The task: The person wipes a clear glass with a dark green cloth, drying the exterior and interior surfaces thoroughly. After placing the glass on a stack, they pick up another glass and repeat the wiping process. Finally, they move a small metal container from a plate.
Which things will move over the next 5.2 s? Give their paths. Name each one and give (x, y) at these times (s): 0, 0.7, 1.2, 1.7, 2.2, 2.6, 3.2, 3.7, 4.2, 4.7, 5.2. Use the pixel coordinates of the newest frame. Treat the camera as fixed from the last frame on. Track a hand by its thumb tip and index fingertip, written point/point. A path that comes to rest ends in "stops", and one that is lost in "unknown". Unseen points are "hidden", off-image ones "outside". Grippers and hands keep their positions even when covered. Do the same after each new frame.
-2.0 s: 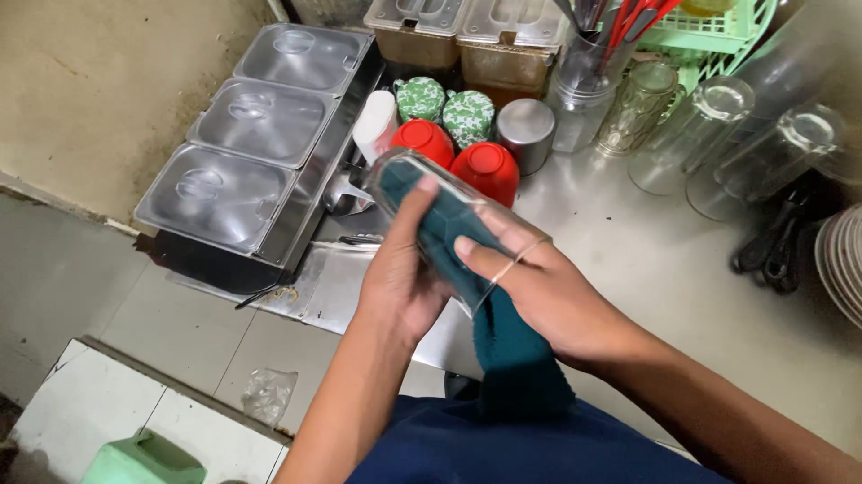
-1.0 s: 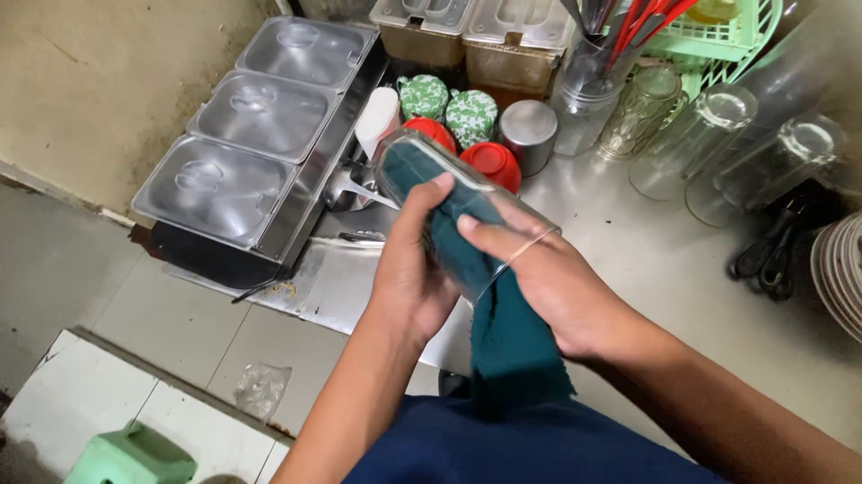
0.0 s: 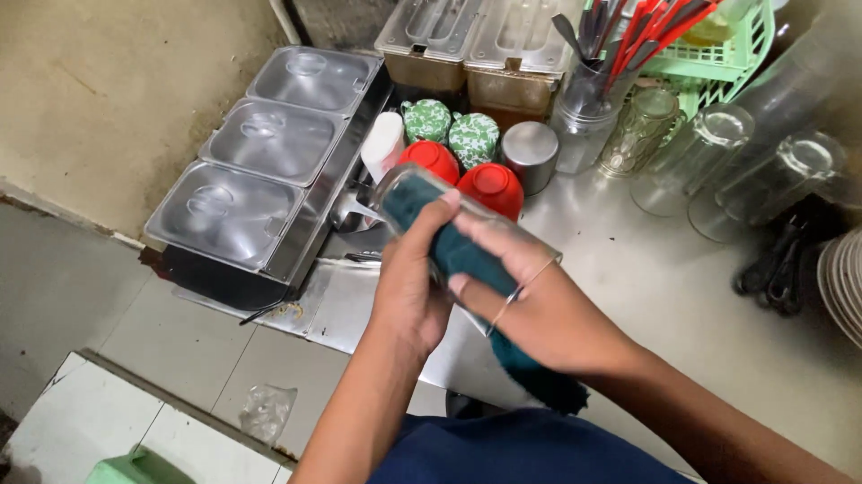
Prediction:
tall clear drinking glass: (462, 243) (461, 238) (454, 231) (457, 245) (452, 245) (451, 233) (452, 246) (459, 232) (444, 225) (446, 244) (461, 227)
dark green cloth: (488, 289) (477, 265) (499, 318) (492, 326) (464, 279) (492, 314) (451, 265) (465, 253) (492, 312) (443, 263) (488, 283)
left hand: (447, 200)/(454, 206) (446, 192)/(456, 199) (422, 184)/(443, 189) (428, 198)/(449, 207) (439, 203)/(450, 210) (426, 194)/(449, 201) (434, 204)/(447, 208) (455, 201)/(452, 200) (420, 189)/(445, 190) (418, 196)/(438, 198) (440, 185)/(450, 191)
right hand: (459, 277)/(455, 216) (456, 276)/(455, 207) (466, 248)/(452, 215) (452, 285)/(443, 214) (459, 312)/(439, 243) (475, 235)/(449, 224) (455, 302)/(435, 232) (455, 273)/(445, 199) (468, 238)/(439, 221) (445, 298)/(426, 225) (457, 262)/(446, 208)

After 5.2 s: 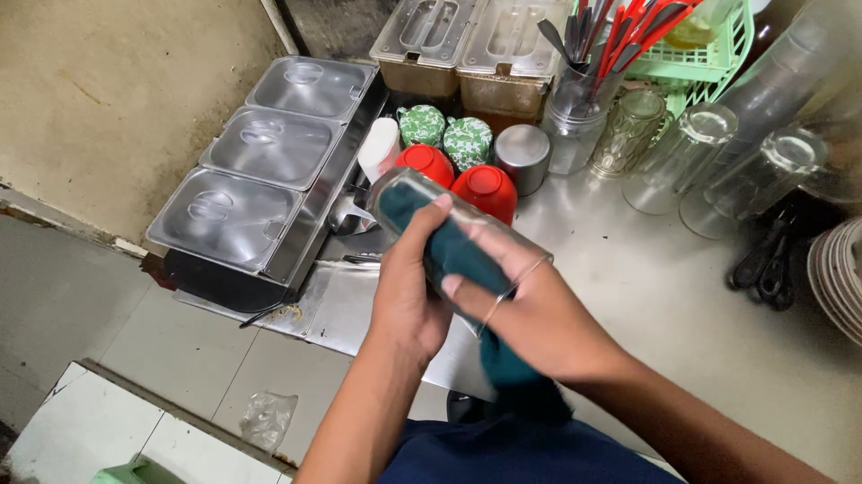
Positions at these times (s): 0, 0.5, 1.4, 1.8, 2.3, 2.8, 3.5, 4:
tall clear drinking glass: (458, 245) (452, 250) (443, 257) (446, 240) (447, 240) (448, 246) (440, 252) (363, 257)
dark green cloth: (485, 298) (496, 330) (440, 273) (494, 324) (484, 317) (447, 271) (504, 326) (565, 292)
left hand: (437, 205)/(447, 211) (420, 208)/(443, 207) (414, 209)/(431, 210) (407, 196)/(449, 197) (418, 203)/(447, 205) (425, 209)/(444, 211) (411, 219)/(442, 220) (320, 224)/(372, 232)
right hand: (454, 279)/(443, 227) (463, 268)/(441, 234) (446, 305)/(424, 235) (472, 237)/(439, 234) (441, 278)/(430, 218) (452, 309)/(434, 235) (498, 240)/(462, 244) (583, 218)/(515, 234)

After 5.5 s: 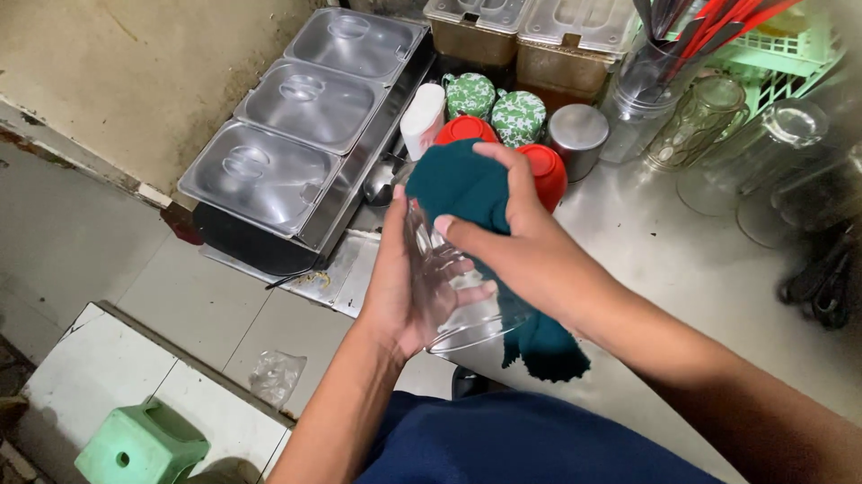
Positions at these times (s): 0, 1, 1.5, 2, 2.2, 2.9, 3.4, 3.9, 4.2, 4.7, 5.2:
tall clear drinking glass: (465, 269) (501, 239) (487, 240) (475, 249) (471, 251) (455, 268) (459, 279) (454, 274) (446, 270) (457, 286) (477, 301)
dark green cloth: (485, 222) (539, 264) (533, 267) (533, 272) (531, 272) (550, 270) (552, 267) (553, 270) (549, 260) (501, 258) (507, 276)
left hand: (395, 191)/(456, 207) (393, 280)/(391, 308) (488, 319)/(510, 220) (501, 271)/(516, 206) (493, 278)/(493, 199) (437, 239)/(491, 220) (493, 268)/(510, 226) (485, 265)/(510, 233) (475, 255)/(499, 225) (479, 281)/(497, 271) (501, 294)/(507, 289)
right hand: (440, 228)/(471, 150) (530, 186)/(493, 195) (533, 186)/(509, 207) (511, 203)/(480, 213) (511, 204)/(486, 213) (555, 176)/(511, 195) (524, 210)/(517, 208) (517, 223)/(510, 206) (520, 227)/(513, 201) (495, 229)/(487, 204) (476, 236)/(476, 224)

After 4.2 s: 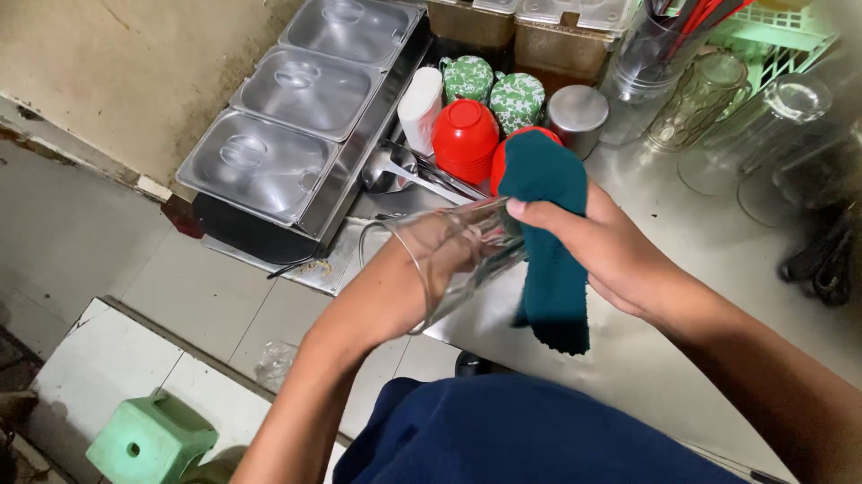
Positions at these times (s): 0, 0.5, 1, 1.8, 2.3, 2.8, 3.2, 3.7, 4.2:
tall clear drinking glass: (444, 255) (467, 269) (479, 279) (487, 272) (486, 238) (525, 176) (523, 208) hidden hidden
dark green cloth: (550, 242) (501, 241) (507, 259) (587, 262) (570, 291) (569, 285) (599, 265) (604, 302) (697, 299)
left hand: (474, 238)/(498, 208) (479, 266)/(497, 255) (502, 279)/(508, 274) (485, 268)/(516, 265) (464, 223)/(494, 233) (357, 166)/(379, 137) (482, 224)/(456, 176) (549, 342)/(546, 221) (597, 354)/(598, 240)
right hand: (520, 209)/(511, 184) (494, 211)/(484, 187) (474, 219)/(474, 208) (524, 228)/(504, 248) (541, 217)/(509, 231) (583, 196)/(526, 210) (570, 210)/(551, 240) (588, 298)/(537, 258) (645, 287)/(590, 261)

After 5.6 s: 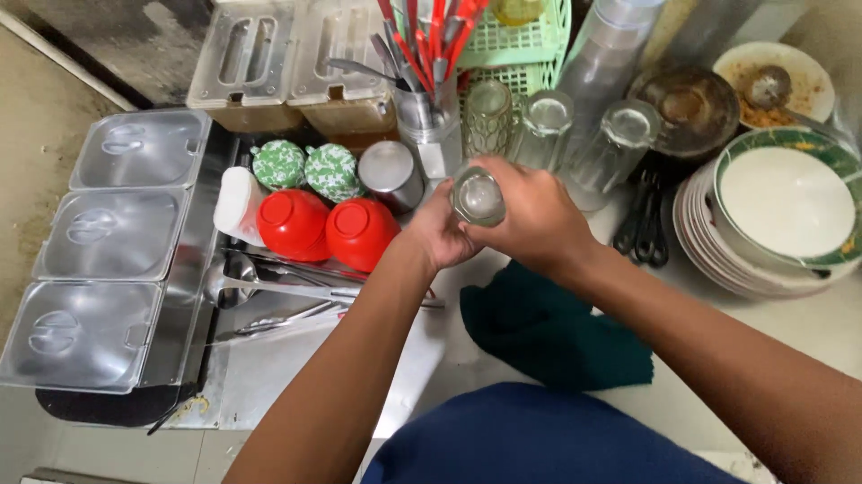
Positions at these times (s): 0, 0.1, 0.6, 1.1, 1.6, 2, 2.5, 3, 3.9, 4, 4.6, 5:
tall clear drinking glass: (478, 204) (474, 198) (479, 190) (475, 177) (485, 162) stops
dark green cloth: (552, 333) (552, 333) (552, 333) (552, 333) (552, 333) (552, 333) (543, 312) (550, 331) (552, 434) (544, 438) (627, 422) (741, 396)
left hand: (453, 172)/(485, 180) (464, 170)/(483, 179) (460, 178)/(488, 176) (451, 172)/(491, 180) (453, 228)/(473, 235) (437, 262)/(457, 264) (431, 272)/(449, 275) (459, 285)/(474, 284) (483, 304)/(499, 323) (466, 303)/(489, 321) (587, 361)/(545, 304) (647, 347)/(601, 317)
right hand: (462, 225)/(466, 162) (459, 214)/(467, 161) (464, 203)/(489, 145) (485, 197)/(479, 143) (532, 285)/(524, 245) (532, 330)/(521, 280) (527, 334)/(509, 282) (539, 328)/(524, 294) (522, 359)/(513, 314) (518, 384)/(511, 335) (602, 351)/(580, 339) (759, 381)/(739, 372)

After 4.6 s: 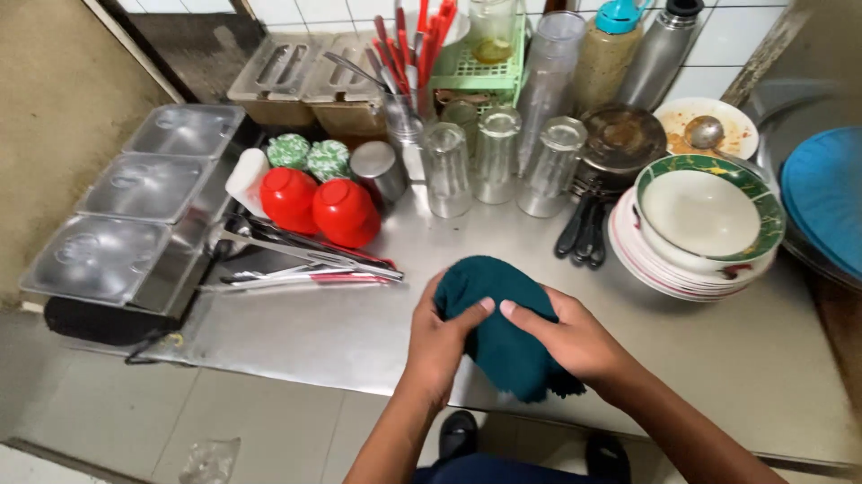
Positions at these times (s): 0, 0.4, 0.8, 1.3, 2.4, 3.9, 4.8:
dark green cloth: (501, 325) (597, 325) (700, 350) outside outside outside outside
left hand: (491, 302)/(470, 267) (545, 301)/(517, 285) (645, 316)/(617, 293) (821, 363)/(773, 317) outside outside/(858, 387) outside
right hand: (511, 304)/(501, 305) (656, 353)/(645, 350) (755, 391)/(724, 361) (827, 435)/(794, 396) outside outside outside

